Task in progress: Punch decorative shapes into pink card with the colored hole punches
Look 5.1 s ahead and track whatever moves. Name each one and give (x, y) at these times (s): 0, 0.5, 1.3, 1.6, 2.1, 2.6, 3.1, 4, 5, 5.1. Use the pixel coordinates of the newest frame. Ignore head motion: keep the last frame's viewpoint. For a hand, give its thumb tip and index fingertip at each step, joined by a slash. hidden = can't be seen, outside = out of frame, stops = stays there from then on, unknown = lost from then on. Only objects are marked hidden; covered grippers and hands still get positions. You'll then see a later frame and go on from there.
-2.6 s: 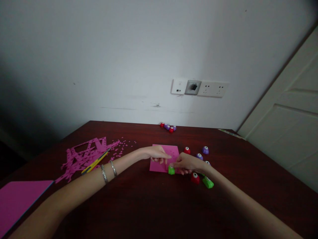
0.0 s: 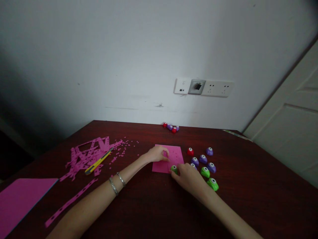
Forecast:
green hole punch: (174, 169) (178, 168) (216, 160) stops
red hole punch: (164, 125) (164, 125) (164, 125) (164, 125) (164, 125) (164, 125) (164, 125) (166, 124) (162, 137) (163, 140)
left hand: (171, 161)/(168, 158) (171, 162)/(168, 158) (171, 162)/(168, 158) (171, 162)/(168, 158) (170, 161)/(167, 158) (168, 158)/(168, 155) (166, 148)/(166, 150) (166, 127)/(165, 126) (163, 141)/(162, 139) (164, 144)/(164, 143)
right hand: (173, 170)/(179, 175) (179, 169)/(184, 176) (213, 159)/(220, 166) (213, 154)/(221, 163) (181, 172)/(177, 172) (180, 175)/(175, 175) (180, 174)/(173, 173) (182, 168)/(179, 171) (181, 165)/(174, 164) (180, 165)/(172, 161)

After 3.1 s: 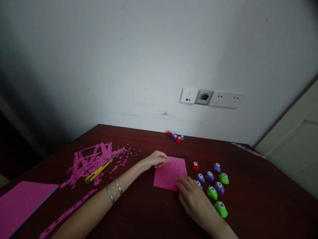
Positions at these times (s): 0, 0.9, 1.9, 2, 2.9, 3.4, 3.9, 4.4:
red hole punch: (169, 133) (170, 133) (165, 148) (167, 153) (176, 163) (181, 165) (185, 171) (180, 182)
left hand: (169, 160)/(169, 162) (170, 135)/(168, 134) (166, 153)/(166, 150) (168, 157)/(167, 155) (168, 169)/(179, 164) (169, 175)/(182, 166) (166, 163)/(171, 163) unknown
right hand: (183, 192)/(176, 190) (186, 186)/(182, 189) (185, 183)/(178, 180) (184, 183)/(175, 177) (178, 171)/(175, 160) (179, 168)/(179, 163) (185, 176)/(184, 169) (181, 188)/(177, 182)

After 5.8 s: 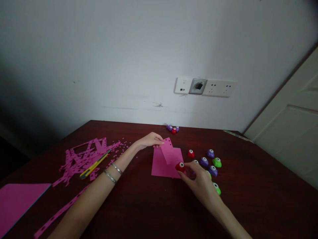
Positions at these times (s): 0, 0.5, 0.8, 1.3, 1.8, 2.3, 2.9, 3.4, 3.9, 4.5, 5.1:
red hole punch: (180, 167) (182, 169) (183, 169) (183, 170) (183, 170) (182, 171) (179, 173) (178, 174) (176, 174) stops
small pink card with punched border: (168, 151) (171, 152) (173, 154) (173, 155) (174, 156) (174, 156) (175, 159) stops
left hand: (165, 144)/(164, 145) (167, 144)/(167, 146) (168, 146)/(168, 147) (169, 146)/(169, 148) (170, 147)/(169, 148) (170, 148)/(170, 149) (172, 150)/(171, 151) (173, 152)/(172, 153) (173, 153)/(171, 155) (172, 154)/(172, 154) (166, 153)/(167, 156)
right hand: (182, 171)/(182, 169) (181, 171)/(185, 172) (182, 171)/(186, 173) (182, 171)/(186, 175) (182, 172)/(186, 175) (182, 173)/(185, 175) (179, 176)/(183, 179) (178, 177)/(181, 179) (176, 177)/(180, 179) (174, 179)/(179, 177) (180, 180)/(179, 179)

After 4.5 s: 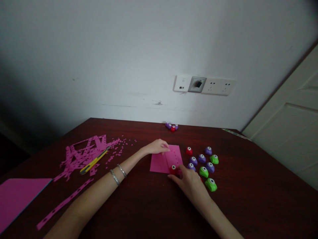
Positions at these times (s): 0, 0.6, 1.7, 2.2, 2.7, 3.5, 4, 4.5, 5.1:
left hand: (170, 151)/(170, 151) (164, 150)/(166, 153) (163, 148)/(167, 148) (166, 142)/(165, 146) (171, 155)/(163, 161) (177, 167)/(165, 171) (177, 170)/(164, 170) (171, 156)/(168, 156) (172, 159)/(168, 155)
right hand: (172, 175)/(177, 173) (177, 176)/(177, 175) (174, 173)/(173, 172) (173, 166)/(174, 172) (169, 164)/(179, 173) (172, 168)/(176, 174) (171, 167)/(176, 173) (169, 165)/(178, 175) (168, 169)/(174, 171)

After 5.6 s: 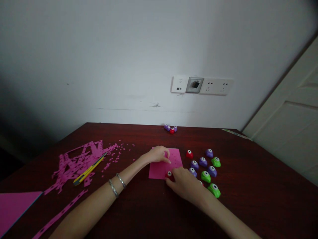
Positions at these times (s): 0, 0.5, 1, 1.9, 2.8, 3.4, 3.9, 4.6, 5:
red hole punch: (169, 175) (174, 164) (175, 158) (175, 158) (174, 156) (174, 155) (175, 154) (170, 159) (179, 150)
small pink card with punched border: (173, 161) (173, 156) (175, 146) (173, 140) (173, 139) (168, 139) (167, 137) stops
left hand: (172, 164)/(168, 160) (167, 144)/(162, 151) (171, 139)/(172, 151) (172, 148)/(167, 150) (173, 146)/(169, 148) (174, 147)/(169, 150) (174, 146)/(167, 149) stops
right hand: (169, 177)/(173, 180) (174, 166)/(178, 171) (174, 161)/(178, 164) (175, 160)/(179, 162) (175, 159)/(179, 160) (176, 158)/(179, 159) (176, 158)/(179, 159) (174, 163)/(176, 165) (180, 154)/(183, 157)

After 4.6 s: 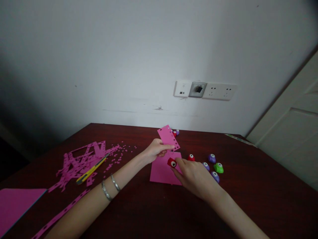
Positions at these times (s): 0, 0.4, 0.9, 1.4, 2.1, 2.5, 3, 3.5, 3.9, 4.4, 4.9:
red hole punch: (172, 163) (181, 154) (203, 151) (201, 156) (201, 155) (201, 155) (201, 155) (201, 155) hidden hidden hidden
small pink card with punched border: (168, 138) (169, 139) (170, 143) (171, 145) (170, 143) (172, 144) (171, 143) (170, 142) (171, 144) (173, 151) (171, 165)
left hand: (175, 148)/(170, 150) (175, 148)/(171, 150) (174, 150)/(172, 153) (174, 152)/(172, 155) (175, 149)/(172, 154) (177, 151)/(173, 155) (176, 149)/(173, 153) (176, 148)/(173, 153) (177, 151)/(174, 155) (168, 143)/(168, 143) (164, 155)/(163, 157)
right hand: (176, 167)/(178, 168) (183, 158)/(185, 161) (201, 150)/(205, 154) (199, 155)/(204, 157) (183, 156)/(182, 158) (176, 160)/(176, 161) (175, 155)/(178, 159) (179, 155)/(178, 155) (182, 151)/(182, 153) (184, 155)/(184, 157) (181, 160)/(181, 162)

